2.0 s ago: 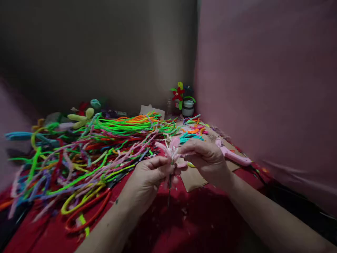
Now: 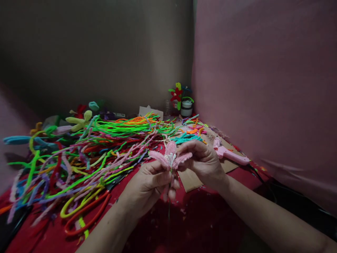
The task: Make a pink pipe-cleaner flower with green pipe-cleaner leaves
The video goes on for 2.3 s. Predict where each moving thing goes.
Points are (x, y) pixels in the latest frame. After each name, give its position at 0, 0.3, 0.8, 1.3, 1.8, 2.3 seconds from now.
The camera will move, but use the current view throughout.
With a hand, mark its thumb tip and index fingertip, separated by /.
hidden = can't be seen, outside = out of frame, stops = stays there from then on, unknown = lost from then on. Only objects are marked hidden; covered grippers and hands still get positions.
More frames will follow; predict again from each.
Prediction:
pink pipe-cleaner flower on a wire stem: (171, 158) (173, 159) (144, 144) (146, 143) (162, 152) (162, 151)
pink pipe-cleaner petal: hidden hidden (174, 167) (174, 158) (176, 158) (174, 160)
left hand: (176, 175)/(174, 178) (178, 172)/(178, 179) (154, 155)/(148, 153) (156, 155)/(150, 155) (170, 164)/(165, 168) (170, 165)/(167, 165)
right hand: (180, 163)/(180, 154) (187, 155)/(185, 149) (182, 165)/(179, 165) (179, 156)/(179, 161) (176, 160)/(176, 162) (175, 160)/(171, 163)

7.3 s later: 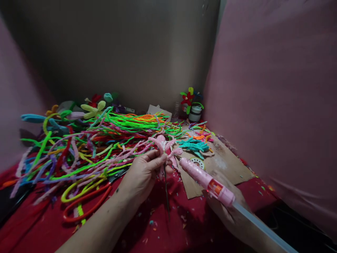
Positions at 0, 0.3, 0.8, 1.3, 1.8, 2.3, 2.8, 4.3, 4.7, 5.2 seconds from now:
pink pipe-cleaner flower on a wire stem: (162, 147) (161, 145) (161, 143) (164, 145) (175, 153) (178, 156) (177, 157) (184, 158) (184, 158) (181, 159)
pink pipe-cleaner petal: (176, 151) (176, 150) (176, 149) (182, 151) (184, 156) (189, 162) (189, 163) (191, 167) (194, 171) (192, 169)
pink hot glue gun: (208, 182) (222, 168) (227, 160) (233, 163) stops
left hand: (171, 156)/(168, 155) (170, 157)/(165, 153) (169, 157)/(165, 153) (173, 159)/(168, 155) (180, 165)/(180, 167) (183, 169)/(179, 173) (183, 171)/(182, 173) (181, 173)/(182, 175) (181, 174)/(179, 177) (182, 174)/(176, 176)
right hand: (209, 192)/(200, 178) (226, 181)/(220, 169) (234, 165)/(230, 161) (180, 161)/(179, 150) (188, 161)/(187, 159) (184, 166)/(185, 161) (183, 165)/(183, 164) (200, 169)/(204, 166) (197, 173)/(200, 174) (196, 167)/(197, 172)

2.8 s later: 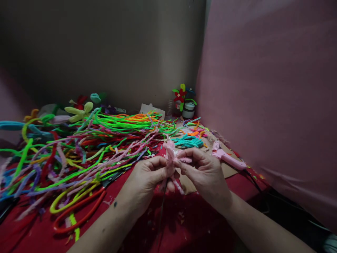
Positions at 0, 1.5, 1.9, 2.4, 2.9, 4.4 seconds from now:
pink pipe-cleaner flower on a wire stem: (171, 156) (177, 156) (178, 157) (174, 157) (144, 137) (162, 148)
pink pipe-cleaner petal: (183, 160) (185, 165) (188, 168) (186, 166) hidden hidden
pink pipe-cleaner petal: (169, 160) (169, 160) (169, 160) (169, 160) (169, 160) (171, 147)
left hand: (177, 169)/(177, 171) (175, 171)/(176, 173) (175, 172)/(173, 175) (176, 173)/(171, 175) (157, 151)/(152, 148) (168, 162)/(168, 158)
right hand: (177, 163)/(177, 162) (193, 166)/(197, 163) (190, 170)/(193, 171) (189, 165)/(190, 170) (187, 155)/(185, 157) (169, 159)/(167, 156)

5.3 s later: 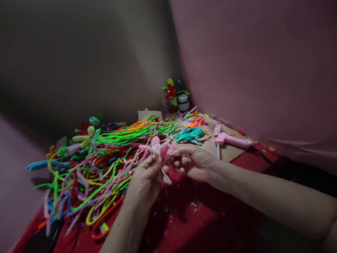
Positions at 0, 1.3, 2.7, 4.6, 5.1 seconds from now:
pink pipe-cleaner flower on a wire stem: (157, 149) (161, 150) (144, 146) (148, 148) (145, 146)
pink pipe-cleaner petal: (171, 150) (172, 155) (158, 145) (159, 147) (159, 145)
pink hot glue gun: (228, 139) (228, 139) (223, 137) (194, 155) (217, 141)
left hand: (168, 162)/(164, 155) (170, 162)/(168, 160) (153, 154)/(153, 145) (158, 156)/(158, 151) (156, 156)/(152, 152)
right hand: (173, 157)/(172, 156) (175, 158)/(175, 157) (219, 157)/(211, 149) (201, 172)/(191, 164) (223, 152)/(216, 143)

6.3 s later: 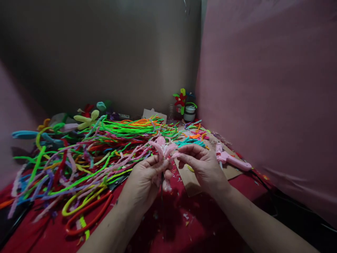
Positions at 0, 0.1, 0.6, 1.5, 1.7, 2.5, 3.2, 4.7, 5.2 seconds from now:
pink pipe-cleaner flower on a wire stem: (163, 149) (162, 149) (165, 153) (168, 150) (169, 150) (171, 149) (172, 152) stops
pink pipe-cleaner petal: (175, 154) (178, 154) (171, 159) hidden hidden (174, 155) (175, 160) (172, 164) (174, 161)
left hand: (173, 163)/(170, 160) (172, 163)/(170, 161) (172, 159)/(170, 165) (173, 163)/(179, 161) (174, 162)/(179, 161) (174, 160)/(177, 163) (178, 163)/(176, 168) (174, 168)/(177, 175) (178, 168)/(180, 171)
right hand: (181, 156)/(181, 152) (186, 155)/(185, 153) (179, 162)/(174, 164) (175, 157)/(174, 159) (175, 157)/(173, 159) (185, 157)/(180, 160) (184, 159)/(187, 141) (178, 163)/(174, 171) (179, 162)/(175, 170)

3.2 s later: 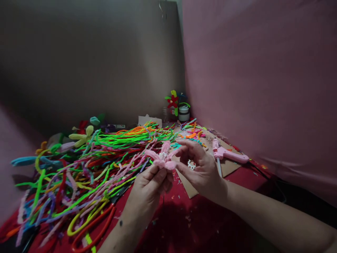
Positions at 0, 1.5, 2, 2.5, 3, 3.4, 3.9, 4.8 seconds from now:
pink pipe-cleaner flower on a wire stem: (164, 157) (163, 160) (164, 159) (155, 158) (143, 150) (144, 151) (132, 149) (141, 151)
pink pipe-cleaner petal: (167, 165) (166, 170) (166, 167) (155, 167) hidden hidden hidden hidden
yellow tape roll with white core: (192, 165) hidden hidden hidden (193, 164) (179, 159) (161, 160) (173, 175)
left hand: (170, 169)/(171, 173) (167, 173)/(172, 180) (170, 174)/(173, 176) (161, 169)/(163, 175) (154, 161)/(152, 165) (152, 159)/(151, 160) (142, 155)/(143, 158) (150, 158)/(148, 160)
right hand: (176, 163)/(176, 146) (169, 170)/(167, 177) (169, 168)/(167, 176) (171, 162)/(163, 158) (193, 171)/(184, 162) (176, 165)/(172, 152) (155, 163)/(151, 155) (158, 169)/(157, 170)

